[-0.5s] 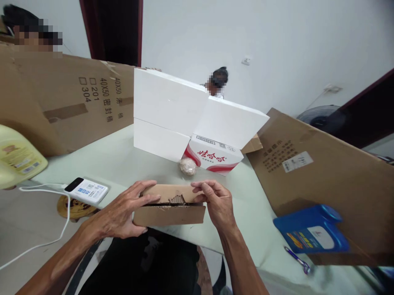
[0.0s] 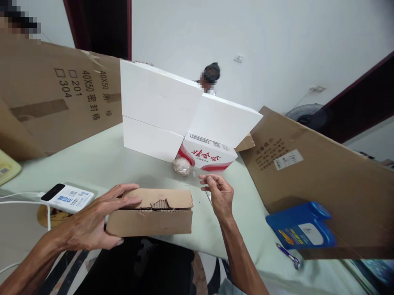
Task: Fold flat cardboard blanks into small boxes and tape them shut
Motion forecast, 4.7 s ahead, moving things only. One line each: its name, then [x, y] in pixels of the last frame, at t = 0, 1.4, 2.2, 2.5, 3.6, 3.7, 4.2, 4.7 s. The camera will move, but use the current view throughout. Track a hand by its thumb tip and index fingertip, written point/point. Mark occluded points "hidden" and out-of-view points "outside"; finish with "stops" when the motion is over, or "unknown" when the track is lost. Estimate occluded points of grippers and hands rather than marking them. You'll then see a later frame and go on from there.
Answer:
strip of clear tape: [198, 175] [192, 159] hidden hidden hidden hidden hidden hidden
left hand: [113, 227]/[140, 200] [117, 230]/[145, 198] [117, 229]/[146, 198] [117, 230]/[145, 198] [116, 229]/[146, 198] [118, 228]/[146, 197] [131, 229]/[139, 187] [125, 203]/[132, 205]
right hand: [207, 175]/[205, 177] [194, 159]/[191, 158] [184, 170]/[182, 171] [184, 170]/[182, 171] [179, 169]/[182, 161] [180, 168]/[182, 161] [198, 183]/[193, 179] [182, 218]/[183, 205]

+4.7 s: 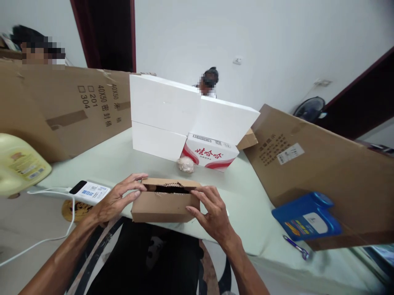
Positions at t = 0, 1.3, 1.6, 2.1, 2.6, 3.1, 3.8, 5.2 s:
small brown cardboard box with torn flap: [166, 202] [173, 200] [176, 200] [179, 195] [181, 199] [184, 200] [286, 188] [244, 158]
left hand: [140, 190]/[145, 193] [130, 221]/[140, 186] [142, 217]/[139, 182] [157, 183]/[135, 156] [153, 184]/[152, 181] [154, 183]/[151, 180] [161, 198]/[159, 196] [161, 203]/[160, 203]
right hand: [188, 203]/[188, 191] [193, 220]/[202, 193] [197, 217]/[207, 197] [199, 213]/[200, 209] [211, 205]/[205, 205] [206, 225]/[208, 236] [268, 221]/[265, 239] [229, 194]/[230, 195]

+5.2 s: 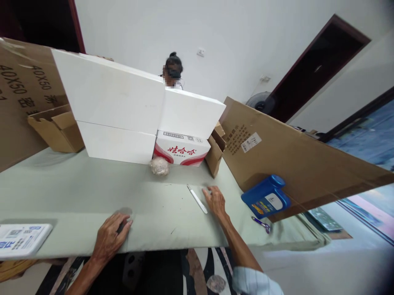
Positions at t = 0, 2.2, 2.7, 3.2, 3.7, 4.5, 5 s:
small brown cardboard box: [58, 129] [59, 123] [59, 123] [29, 151] [90, 204] [118, 235] [120, 234]
left hand: [130, 220]/[130, 219] [64, 122]/[51, 111] [59, 132]/[52, 126] [22, 160]/[26, 158] [53, 236]/[64, 237] [49, 260]/[48, 277] [60, 252]/[72, 260]

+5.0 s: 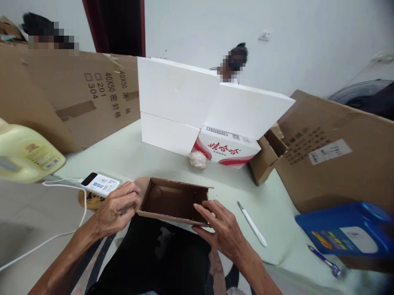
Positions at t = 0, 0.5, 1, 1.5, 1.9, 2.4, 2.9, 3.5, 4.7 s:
small brown cardboard box: [172, 202] [178, 205] [179, 202] [186, 197] [186, 196] [190, 195] [186, 194] [184, 196] [183, 207]
left hand: [132, 202]/[138, 209] [135, 205]/[138, 184] unknown
right hand: [195, 223]/[191, 204] [204, 223]/[207, 216] [210, 220]/[209, 226] [211, 211]/[226, 189] [200, 218]/[202, 199] [214, 213]/[205, 199] [211, 210]/[203, 201] [209, 210]/[202, 205] [216, 209]/[213, 223]

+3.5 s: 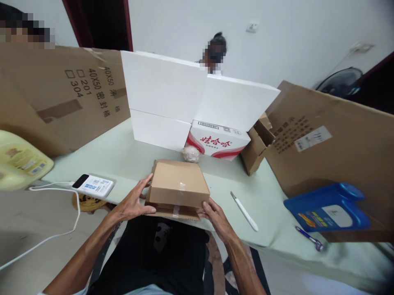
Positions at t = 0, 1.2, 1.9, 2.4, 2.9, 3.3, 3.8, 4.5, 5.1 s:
small brown cardboard box: [178, 190] [177, 200] [177, 199] [173, 199] [174, 198] [181, 201] [182, 203] [184, 198] [181, 199]
strip of clear tape: [179, 199] [179, 199] [179, 199] [180, 189] [180, 184] [191, 178] [206, 172] [223, 168] [235, 169]
left hand: [155, 207]/[152, 173] [154, 218]/[156, 178] [158, 212]/[160, 175] [160, 212]/[161, 173] [158, 196]/[161, 182] [161, 215]/[172, 187] [152, 212]/[176, 191] [153, 209]/[176, 184] [150, 208]/[172, 185]
right hand: [203, 201]/[197, 197] [208, 200]/[206, 213] [190, 195]/[189, 179] [184, 192]/[184, 190] [188, 188]/[185, 191] [197, 173]/[195, 181] [205, 169]/[201, 177] [229, 159]/[225, 166] [241, 163]/[237, 170]

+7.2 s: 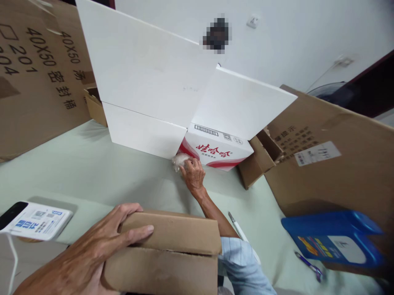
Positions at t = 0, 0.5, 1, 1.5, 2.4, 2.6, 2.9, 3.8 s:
small brown cardboard box: [162, 252] [162, 252] [163, 252] [162, 252] [162, 252] [164, 249] [163, 249] [159, 283]
left hand: [115, 269]/[148, 228] [117, 269]/[147, 229] [118, 271]/[146, 230] [112, 270]/[147, 230] [112, 266]/[149, 227] [114, 269]/[149, 226] [119, 277]/[141, 221] [118, 253]/[141, 233]

